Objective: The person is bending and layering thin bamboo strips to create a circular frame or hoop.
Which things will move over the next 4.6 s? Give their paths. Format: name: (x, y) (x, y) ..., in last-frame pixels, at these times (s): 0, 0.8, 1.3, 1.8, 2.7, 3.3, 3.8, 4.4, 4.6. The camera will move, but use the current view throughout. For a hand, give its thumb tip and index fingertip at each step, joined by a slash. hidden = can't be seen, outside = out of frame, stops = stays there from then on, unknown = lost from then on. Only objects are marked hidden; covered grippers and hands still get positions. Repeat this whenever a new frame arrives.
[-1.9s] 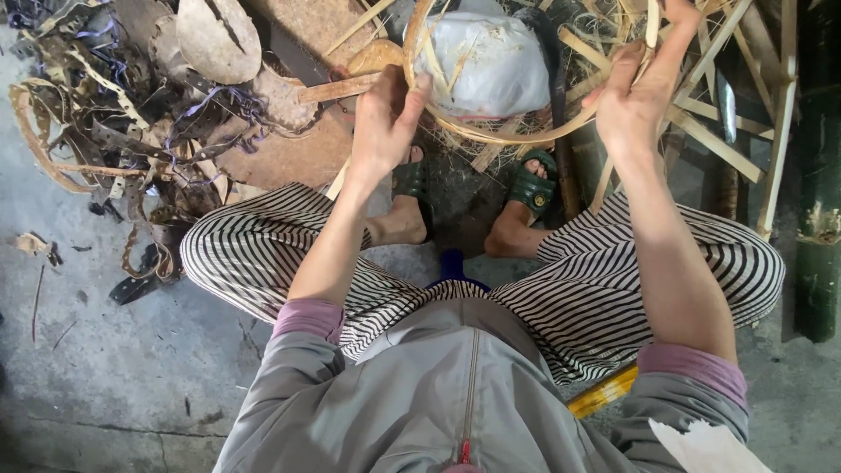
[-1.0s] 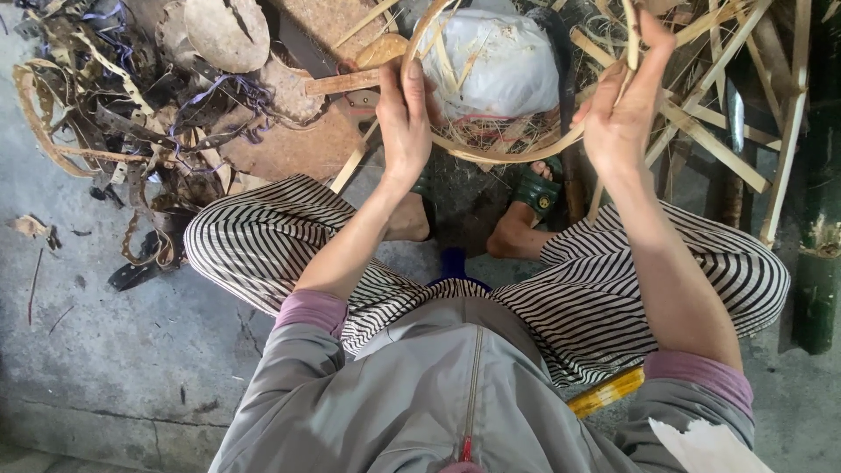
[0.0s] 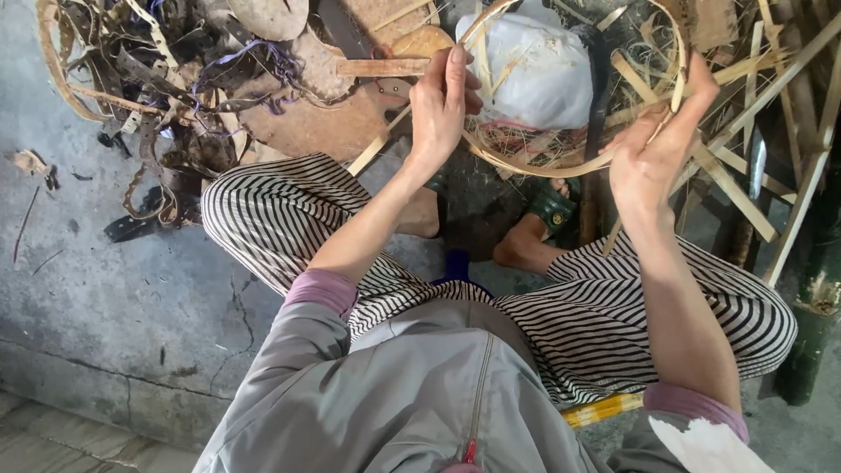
bamboo strip hoop: (549, 172) (505, 197) (549, 164) (585, 150) (602, 151) (590, 153) (579, 154) (553, 161) (548, 168)
tan perforated leather strip: (480, 22) (558, 17) (462, 50) (492, 22) (495, 23) (490, 21) (472, 15) (484, 16) (493, 14)
left hand: (456, 55)/(470, 71) (495, 39)/(500, 42) (450, 11)/(481, 29) (473, 68)/(477, 74) (494, 61)/(486, 42) (487, 62)/(479, 52) (468, 54)/(470, 39) (481, 39)/(465, 12) (483, 35)/(474, 2)
right hand: (660, 115)/(694, 60) (625, 119)/(639, 66) (680, 101)/(717, 38) (723, 93)/(751, 42) (735, 103)/(770, 46) (716, 114)/(767, 53) (697, 112)/(742, 68) (679, 118)/(713, 64) (668, 122)/(691, 72)

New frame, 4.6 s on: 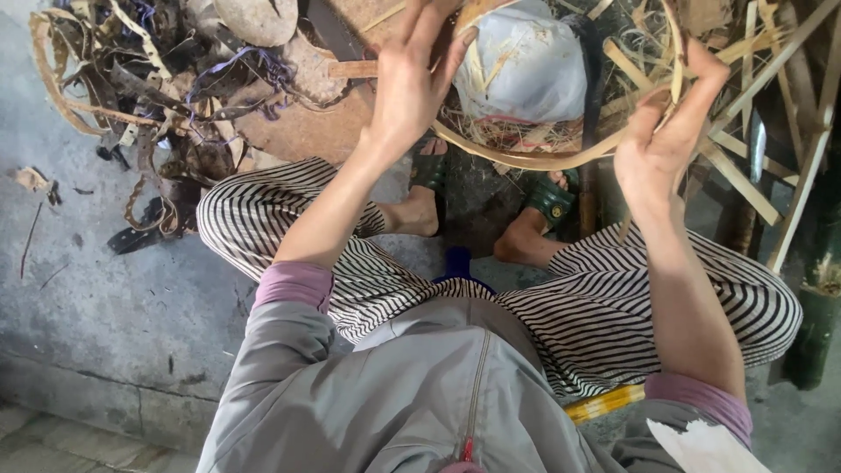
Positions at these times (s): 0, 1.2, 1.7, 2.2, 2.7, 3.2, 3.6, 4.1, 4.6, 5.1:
bamboo strip hoop: (539, 163) (492, 195) (482, 205) (477, 213) (508, 190) (509, 198) (511, 200) (550, 171) (549, 176) (572, 157)
tan perforated leather strip: (476, 11) (523, 57) (524, 70) (522, 76) (534, 26) (535, 27) (526, 25) (469, 28) (438, 122) (468, 38)
left hand: (466, 32)/outside (496, 85)/(496, 37) (496, 81)/(503, 55) (491, 88)/(497, 67) (469, 71)/(457, 36) (465, 64)/(474, 66) (461, 69)/(472, 52) (460, 54)/(461, 59) (456, 57)/(465, 58) (472, 77)/(466, 84)
right hand: (658, 110)/(678, 59) (599, 127)/(598, 85) (589, 136)/(577, 98) (584, 140)/(570, 95) (632, 115)/(637, 58) (629, 116)/(639, 53) (629, 113)/(636, 47) (673, 100)/(699, 29) (673, 94)/(698, 26) (711, 86)/(738, 11)

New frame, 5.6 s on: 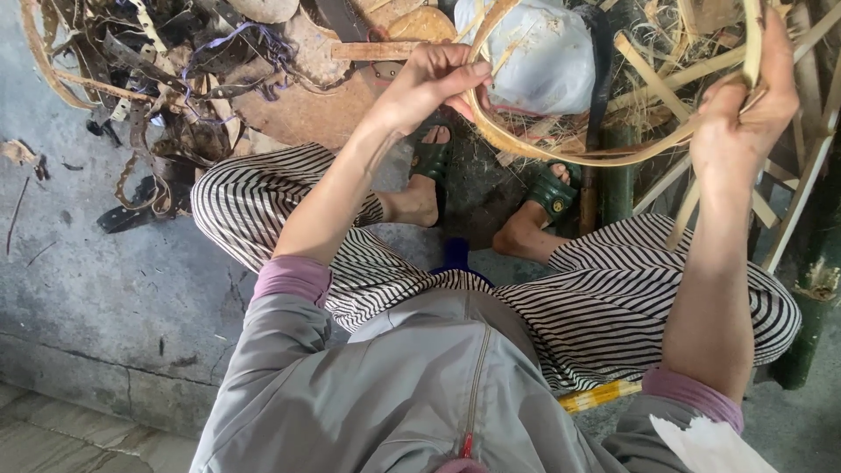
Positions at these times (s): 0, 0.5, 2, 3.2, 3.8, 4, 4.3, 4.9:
bamboo strip hoop: (591, 162) (581, 153) (579, 124) (581, 113) (566, 122) (537, 142) (527, 153) (537, 148)
tan perforated leather strip: (493, 131) (486, 122) (497, 85) (491, 79) (526, 115) (486, 123) (482, 142) (479, 130)
left hand: (487, 74)/(489, 89) (462, 30)/(480, 53) (545, 124)/(541, 86) (549, 110)/(544, 107) (505, 80)/(516, 50) (424, 26)/(465, 18) (431, 30)/(456, 27) (424, 25)/(423, 2)
right hand: (735, 83)/(774, 16) (696, 85)/(742, 25) (675, 87)/(745, 38) (670, 77)/(738, 31) (661, 83)/(726, 34) (641, 90)/(700, 37) (642, 94)/(689, 39) (653, 88)/(711, 32)

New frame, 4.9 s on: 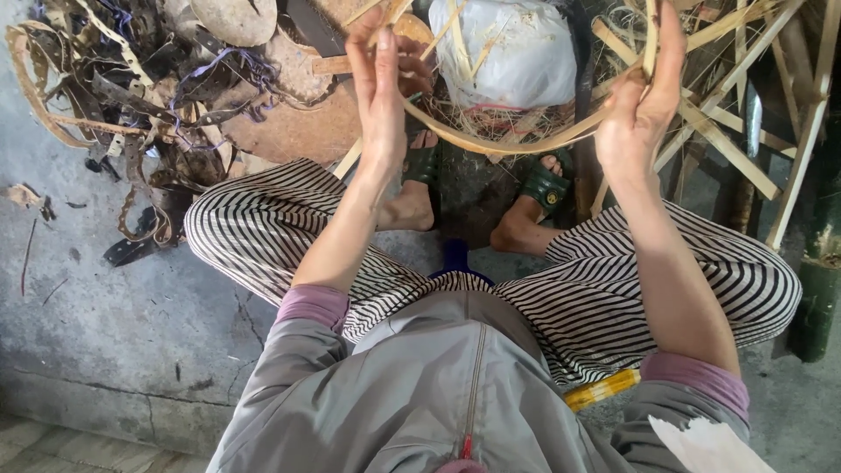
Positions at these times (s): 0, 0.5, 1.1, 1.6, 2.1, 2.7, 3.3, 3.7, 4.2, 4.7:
bamboo strip hoop: (513, 148) (518, 140) (457, 141) (430, 164) (417, 153) (408, 149) (410, 138) (416, 138) (423, 135) (446, 115)
tan perforated leather strip: (453, 137) (456, 125) (408, 118) (369, 129) (385, 147) (375, 144) (384, 142) (391, 133) (516, 54) (565, 48)
left hand: (384, 41)/(382, 18) (374, 41)/(356, 8) (564, 137)/(561, 118) (527, 146)/(538, 130) (536, 140)/(531, 136) (537, 142)/(539, 124) (530, 124)/(529, 106) (530, 123)/(525, 106) (530, 117)/(523, 116) (553, 104)/(551, 106)
right hand: (626, 77)/(673, 16) (634, 70)/(676, 4) (604, 80)/(637, 11) (576, 85)/(624, 25) (574, 84)/(586, 46) (604, 70)/(555, 64) (578, 72)/(550, 58) (579, 68)/(550, 84) (584, 64)/(569, 72) (624, 40)/(600, 51)

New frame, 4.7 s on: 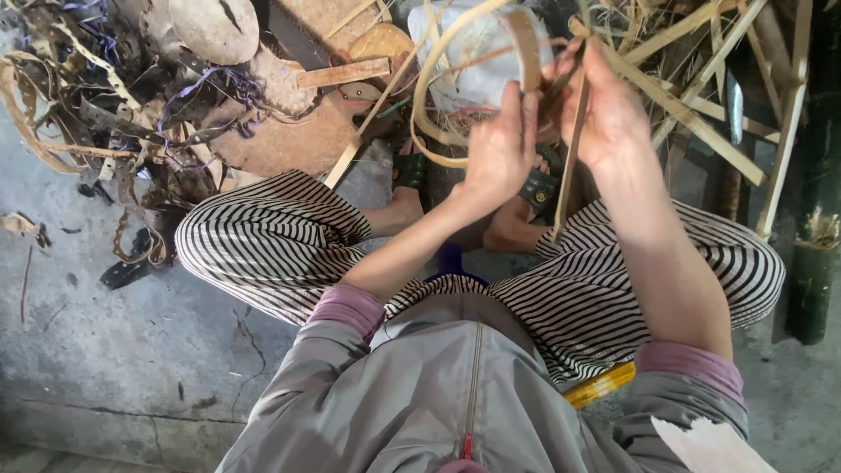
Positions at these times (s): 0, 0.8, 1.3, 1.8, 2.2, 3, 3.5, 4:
bamboo strip hoop: (427, 118) (564, 92) (512, 162) (480, 166) (470, 163) (493, 176) (460, 234) (472, 233)
tan perforated leather strip: (526, 46) (473, 173) stops
left hand: (530, 102)/(528, 104) (286, 88)/(243, 79) (364, 25)/(384, 86) (348, 70)/(370, 128) (353, 81)/(381, 129) (413, 64)/(399, 35) (427, 75)/(408, 125) (424, 97)/(390, 143)
right hand: (595, 35)/(572, 47) (822, 1)/(797, 8) (672, 62)/(652, 77) (608, 61)/(593, 80) (596, 60)/(564, 92) (582, 57)/(574, 62) (519, 97)/(520, 109) (534, 134)/(533, 138)

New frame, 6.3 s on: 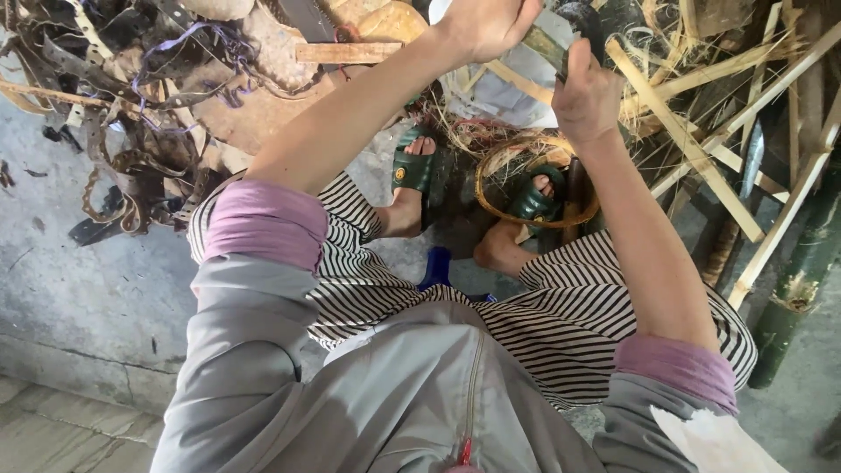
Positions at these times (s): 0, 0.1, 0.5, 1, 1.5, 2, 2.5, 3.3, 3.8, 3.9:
bamboo strip hoop: (541, 47) (538, 51) (525, 77) (525, 80) (516, 89) (515, 90) (516, 90) (534, 77) (525, 193) (521, 229)
right hand: (572, 62)/(573, 64) (559, 65)/(570, 69) (569, 98)/(555, 90) (562, 103)/(554, 95) (554, 112)/(547, 104) (553, 109)/(545, 102) (551, 110)/(543, 105) (564, 108)/(556, 88) (669, 77)/(650, 80) (669, 116)/(643, 129)

